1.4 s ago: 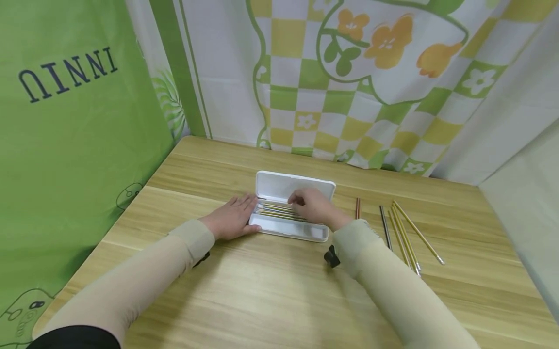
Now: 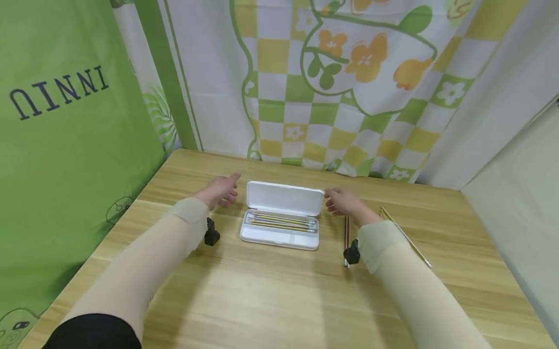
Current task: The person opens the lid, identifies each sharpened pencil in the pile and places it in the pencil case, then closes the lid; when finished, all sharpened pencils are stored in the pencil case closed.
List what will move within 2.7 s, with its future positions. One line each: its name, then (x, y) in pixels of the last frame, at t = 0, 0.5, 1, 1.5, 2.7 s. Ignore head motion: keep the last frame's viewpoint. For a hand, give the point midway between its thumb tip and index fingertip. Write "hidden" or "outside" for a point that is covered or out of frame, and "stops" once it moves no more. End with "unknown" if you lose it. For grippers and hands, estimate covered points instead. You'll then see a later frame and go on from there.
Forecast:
left hand: (243, 181) (254, 187) (251, 190) (253, 206) (255, 213)
right hand: (328, 194) (325, 199) (322, 201) (318, 217) (322, 221)

